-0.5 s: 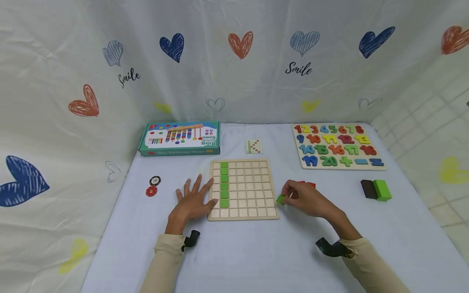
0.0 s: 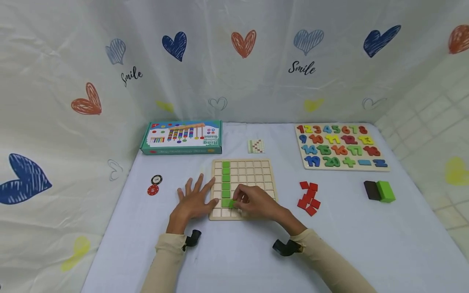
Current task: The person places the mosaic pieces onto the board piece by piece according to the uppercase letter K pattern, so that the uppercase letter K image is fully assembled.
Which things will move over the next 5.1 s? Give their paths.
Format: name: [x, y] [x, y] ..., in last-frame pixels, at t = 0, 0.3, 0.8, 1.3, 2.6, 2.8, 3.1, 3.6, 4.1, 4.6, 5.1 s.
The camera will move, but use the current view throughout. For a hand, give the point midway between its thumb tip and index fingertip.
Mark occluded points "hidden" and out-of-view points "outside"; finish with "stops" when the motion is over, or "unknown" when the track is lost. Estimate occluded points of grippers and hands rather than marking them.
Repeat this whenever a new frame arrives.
green square tile: [232, 204] [225, 211] stops
red square tile: [314, 186] [314, 186] [314, 186] [314, 186] [314, 186] [313, 186] [314, 186] [314, 186] [315, 186] [312, 181] [285, 170]
right hand: [240, 205] [232, 210] [233, 212] [236, 211] [318, 189] [320, 191] [319, 191] [319, 191] [320, 190] [319, 183] [293, 171]

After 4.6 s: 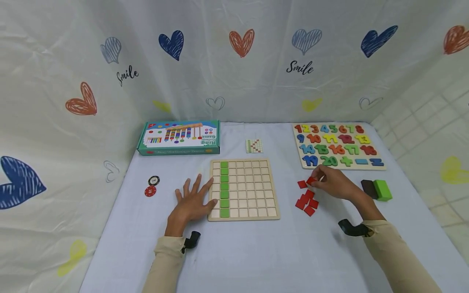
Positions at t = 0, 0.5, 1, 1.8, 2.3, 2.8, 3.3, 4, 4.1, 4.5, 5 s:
red square tile: [311, 181] [284, 170] [256, 163] stops
right hand: [318, 183] [292, 171] [263, 162] [263, 162] [266, 160] [286, 169] [311, 188] stops

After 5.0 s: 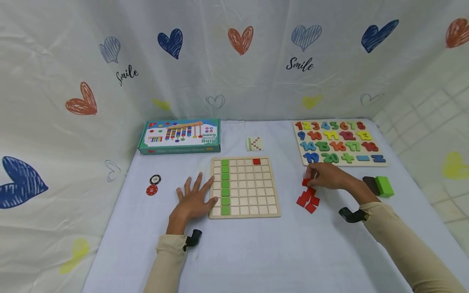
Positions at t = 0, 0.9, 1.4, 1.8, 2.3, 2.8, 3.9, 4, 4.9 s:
red square tile: [306, 182] [250, 166] stops
right hand: [313, 183] [259, 166] [256, 167] [256, 167] [264, 163] [288, 173] [315, 194] stops

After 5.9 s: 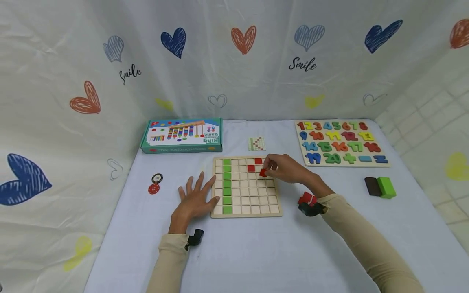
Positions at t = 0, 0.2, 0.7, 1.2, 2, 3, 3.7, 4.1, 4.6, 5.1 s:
red square tile: [263, 173] [249, 174] [243, 176] stops
right hand: [272, 172] [257, 173] [250, 175] [250, 176] [277, 173] [316, 202] [316, 202] [316, 202] [316, 200] [310, 192]

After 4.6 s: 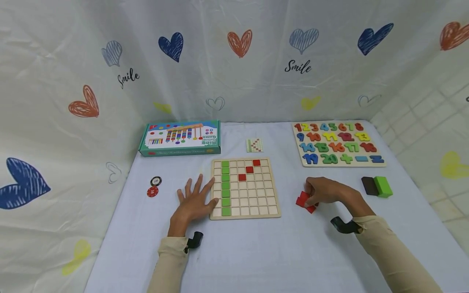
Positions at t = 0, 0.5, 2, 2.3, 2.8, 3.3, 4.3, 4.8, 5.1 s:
red square tile: [304, 195] [299, 190] [234, 185] stops
red square tile: [314, 201] [314, 201] [314, 201] [314, 201] [314, 201] [314, 201] [313, 199] [313, 198] [304, 190]
right hand: [313, 200] [307, 192] [242, 185] [244, 182] [276, 182] [317, 199] [321, 204] [320, 200] [310, 191]

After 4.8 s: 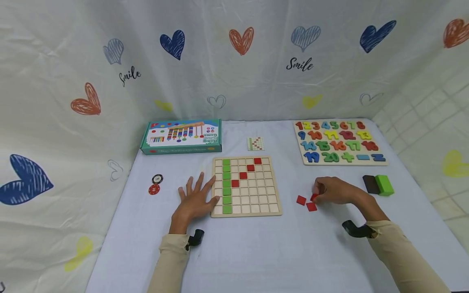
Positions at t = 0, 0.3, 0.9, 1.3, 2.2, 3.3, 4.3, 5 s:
red square tile: [314, 196] [305, 188] [251, 187] [244, 191] stops
right hand: [321, 199] [312, 190] [260, 185] [250, 189] [252, 189] [306, 200] [306, 201] [301, 195]

